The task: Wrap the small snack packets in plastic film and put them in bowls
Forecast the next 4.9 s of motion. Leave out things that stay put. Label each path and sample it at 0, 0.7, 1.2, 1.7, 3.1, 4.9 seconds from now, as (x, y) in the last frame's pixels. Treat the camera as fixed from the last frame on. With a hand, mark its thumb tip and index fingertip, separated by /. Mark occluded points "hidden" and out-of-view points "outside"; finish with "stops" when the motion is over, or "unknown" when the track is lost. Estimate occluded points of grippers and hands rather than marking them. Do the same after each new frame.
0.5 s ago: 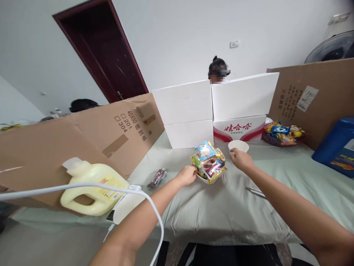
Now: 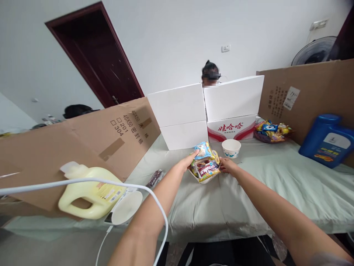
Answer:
white square bowl: (206, 174) (204, 166) (190, 167) (193, 160) (217, 155) (220, 155)
bunch of assorted snack packets: (204, 163) (195, 160) (167, 168) (170, 174) (181, 167) (175, 174)
yellow snack packets: hidden hidden hidden hidden (192, 159) (188, 149)
white snack packet: hidden hidden hidden hidden (190, 147) (167, 160)
left hand: (200, 149)/(202, 157) (184, 149)/(193, 152) (154, 159)/(168, 160) (166, 167)/(164, 167) (191, 150)/(187, 152) (167, 157)/(165, 159)
right hand: (218, 157)/(217, 161) (209, 152)/(206, 150) (179, 159)/(182, 151) (186, 159)/(182, 152) (229, 151)/(232, 145) (192, 157)/(193, 150)

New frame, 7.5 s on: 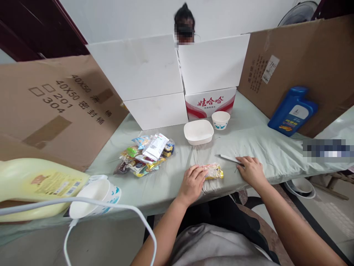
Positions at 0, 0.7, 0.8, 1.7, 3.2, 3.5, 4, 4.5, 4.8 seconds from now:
yellow snack packets: (212, 173) (210, 173) (207, 172) (204, 172) (207, 170) (211, 169) (218, 151) (193, 134) (198, 133)
clear plastic film: (211, 171) (209, 171) (205, 170) (196, 171) (202, 167) (203, 171) (208, 170) (209, 168) (205, 169)
white utility knife: (232, 160) (245, 160) (245, 158) (248, 159) stops
left hand: (203, 178)/(209, 171) (198, 174)/(196, 167) (191, 171)/(190, 168) (203, 184)/(207, 175) (204, 178)/(200, 163) (202, 178)/(199, 165) (202, 178)/(199, 165) (201, 178)/(197, 165) (193, 174)/(189, 166)
right hand: (238, 163)/(235, 159) (252, 163)/(248, 161) (245, 164)/(242, 160) (206, 179)/(201, 165) (206, 170)/(203, 157) (210, 168)/(207, 158) (223, 156)/(217, 146) (196, 136)/(192, 129) (221, 188)/(216, 182)

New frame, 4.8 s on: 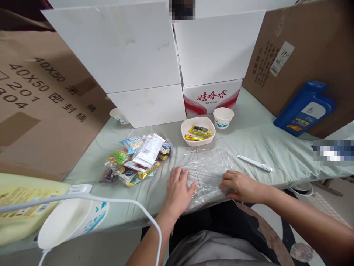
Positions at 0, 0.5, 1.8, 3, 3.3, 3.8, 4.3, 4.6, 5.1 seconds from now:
clear plastic film: (207, 175) (207, 185) (204, 184) (204, 175) (202, 174) (205, 179) (204, 172) (198, 169) (198, 169)
left hand: (193, 181)/(189, 171) (181, 215)/(188, 206) (177, 189)/(177, 196) (199, 183)/(199, 167) (184, 196)/(182, 182) (175, 185)/(179, 184) (176, 170)/(178, 170) (172, 169)/(172, 168) (176, 170)/(176, 165)
right hand: (227, 198)/(221, 191) (240, 193)/(237, 197) (235, 179)/(225, 174) (208, 179)/(206, 161) (228, 192)/(224, 171) (239, 176)/(234, 176) (230, 158)/(228, 160) (219, 156)/(221, 156) (219, 157)/(221, 156)

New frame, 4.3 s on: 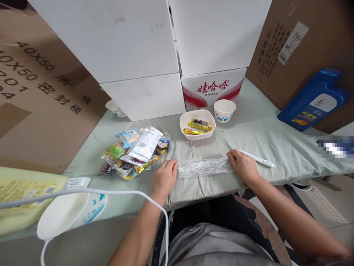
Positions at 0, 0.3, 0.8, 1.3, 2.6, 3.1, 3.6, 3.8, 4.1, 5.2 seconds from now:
clear plastic film: (202, 167) (197, 164) (197, 164) (212, 177) (209, 169) (205, 169) (204, 166) (197, 166) (198, 165) (203, 165)
left hand: (175, 165)/(176, 164) (170, 163)/(171, 163) (173, 164)/(173, 160) (213, 182)/(215, 167) (209, 184)/(215, 180) (195, 176)/(204, 173) (202, 176)/(202, 170) (201, 175)/(201, 165) (199, 173)/(197, 162) (200, 174)/(201, 163)
right hand: (229, 154)/(228, 155) (219, 151)/(221, 151) (218, 152)/(221, 151) (234, 194)/(232, 176) (206, 158)/(208, 158) (205, 154)/(209, 158) (200, 147)/(204, 148) (199, 163)/(195, 159) (201, 178)/(197, 162) (208, 176)/(201, 175)

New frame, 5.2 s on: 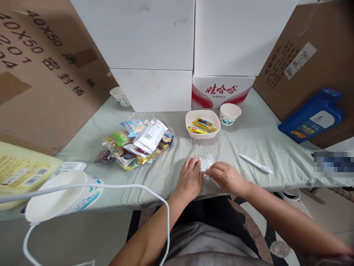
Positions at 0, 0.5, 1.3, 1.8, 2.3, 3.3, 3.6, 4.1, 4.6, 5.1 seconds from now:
clear plastic film: (206, 164) (203, 165) (232, 102) hidden hidden hidden hidden hidden hidden hidden
white snack packet: (151, 136) (151, 136) (151, 136) (151, 136) (156, 131) (197, 160) (200, 165) (200, 171) (200, 171) (203, 167)
clear plastic film: hidden hidden (150, 136) (150, 136) (156, 132) (200, 159) (199, 165) (199, 176) (196, 181) (199, 179)
white utility knife: (255, 163) (255, 163) (255, 163) (255, 163) (250, 162) (240, 154) (246, 158) stops
left hand: (201, 172)/(204, 162) (200, 170)/(203, 165) (200, 173)/(201, 163) (199, 173)/(201, 164) (156, 142)/(155, 138) (192, 169)/(183, 156) (190, 181)/(196, 181) (206, 193)/(209, 186) (196, 199)/(197, 200) (201, 174)/(197, 159)
right hand: (210, 174)/(203, 173) (202, 158)/(202, 156) (233, 107)/(230, 105) (211, 125)/(210, 126) (252, 164)/(251, 160) (241, 155)/(239, 152) (208, 166)/(205, 150) (218, 207)/(217, 204) (218, 191)/(215, 191) (213, 177)/(209, 167)

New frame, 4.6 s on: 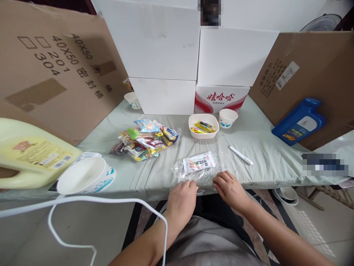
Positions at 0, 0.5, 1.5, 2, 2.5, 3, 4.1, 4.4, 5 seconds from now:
white snack packet: (199, 163) (202, 159) (200, 125) stops
clear plastic film: (196, 173) (199, 171) (202, 170) (206, 171) (204, 174) (201, 178) (201, 163) (200, 165) (204, 168)
left hand: (196, 188)/(196, 190) (200, 168)/(198, 154) (201, 172)/(198, 161) (199, 171)/(194, 158) (180, 187)/(183, 178) (175, 184)/(180, 185) (191, 159)/(192, 155) (197, 172)/(198, 159) (176, 169)/(178, 170)
right hand: (215, 182)/(212, 182) (211, 170)/(208, 162) (207, 116)/(206, 121) (215, 176)/(213, 163) (229, 181)/(226, 166) (227, 188)/(221, 185) (214, 166)/(213, 153) (208, 180)/(207, 159) (234, 170)/(228, 169)

